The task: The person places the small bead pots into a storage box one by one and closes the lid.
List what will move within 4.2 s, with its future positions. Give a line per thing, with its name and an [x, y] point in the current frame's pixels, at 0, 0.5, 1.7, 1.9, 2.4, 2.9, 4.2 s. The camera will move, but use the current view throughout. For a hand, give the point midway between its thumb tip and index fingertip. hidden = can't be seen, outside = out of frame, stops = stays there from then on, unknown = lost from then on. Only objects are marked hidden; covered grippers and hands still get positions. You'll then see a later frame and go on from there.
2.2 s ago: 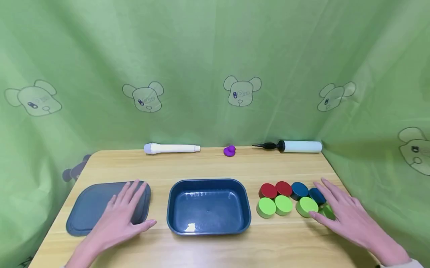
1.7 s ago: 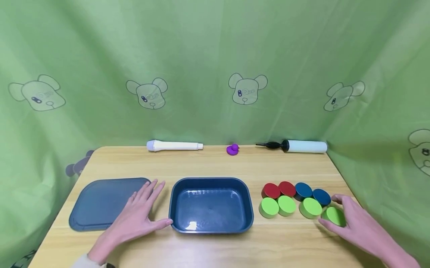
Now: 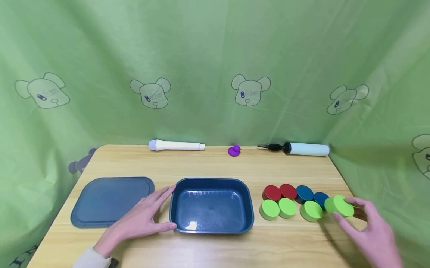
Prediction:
green bead pot: [339, 206] [298, 197] [222, 191] [214, 192] [198, 196] [192, 197] [188, 195]
right hand: [347, 206] [307, 196] [233, 191] [225, 192] [209, 195] [203, 196] [220, 185]

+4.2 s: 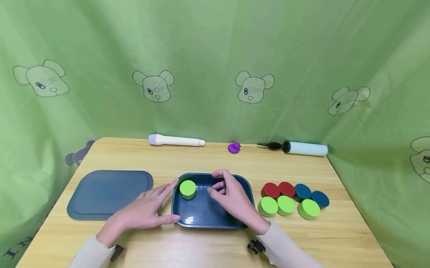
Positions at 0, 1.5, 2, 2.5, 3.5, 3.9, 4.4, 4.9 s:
right hand: [221, 181] [306, 189] [317, 199] [321, 205] [314, 207] [313, 206] [315, 206] [317, 202]

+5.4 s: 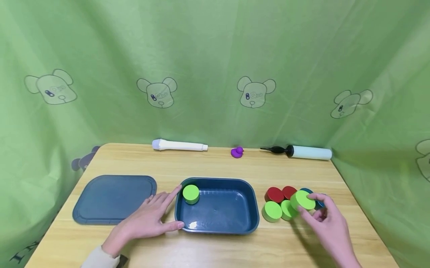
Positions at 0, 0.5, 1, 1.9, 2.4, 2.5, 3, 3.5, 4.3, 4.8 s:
green bead pot: [303, 202] [280, 197] [259, 193] [225, 191] [213, 195] [212, 194] [210, 194] stops
right hand: [311, 201] [290, 196] [268, 194] [235, 193] [224, 195] [223, 195] [221, 196] [226, 193] [295, 202] [295, 211]

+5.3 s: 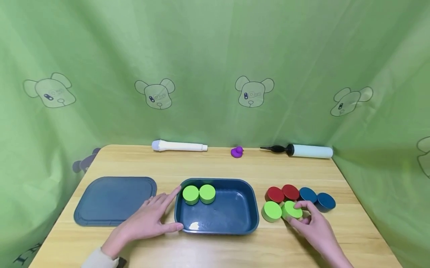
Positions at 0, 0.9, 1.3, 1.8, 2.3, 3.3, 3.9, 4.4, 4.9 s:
green bead pot: [292, 211] [260, 191] [238, 192] [224, 194] stops
right hand: [299, 210] [270, 192] [247, 194] [234, 196] [234, 197] [259, 191] [286, 206] [279, 214] [278, 215]

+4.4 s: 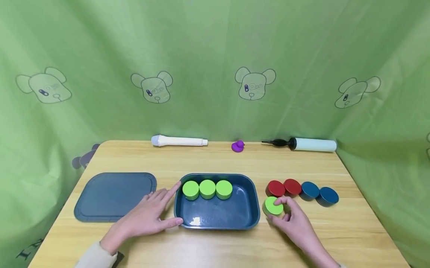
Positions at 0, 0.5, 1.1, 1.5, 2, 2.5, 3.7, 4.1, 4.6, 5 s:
green bead pot: [273, 206] [272, 208] [276, 201] [267, 194] [248, 192] [243, 196] [240, 190] stops
right hand: [281, 209] [280, 210] [285, 201] [277, 194] [258, 193] [252, 197] [252, 192] [258, 191] [285, 187] [317, 189]

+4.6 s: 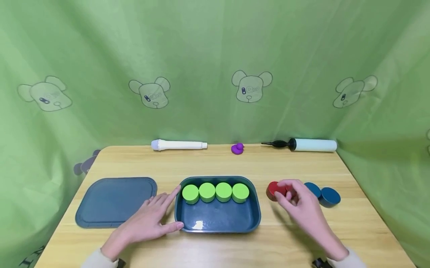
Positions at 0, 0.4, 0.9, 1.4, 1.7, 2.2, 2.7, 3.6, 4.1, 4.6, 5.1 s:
blue bead pot: [329, 197] [329, 197] [329, 197] [332, 197] [333, 198] [330, 195] [299, 190] [225, 205] [204, 213] [191, 214] [188, 212]
right hand: [285, 189] [318, 190] [336, 196] [336, 195] [339, 195] [336, 194] [302, 189] [234, 207] [212, 215] [204, 217] [205, 215]

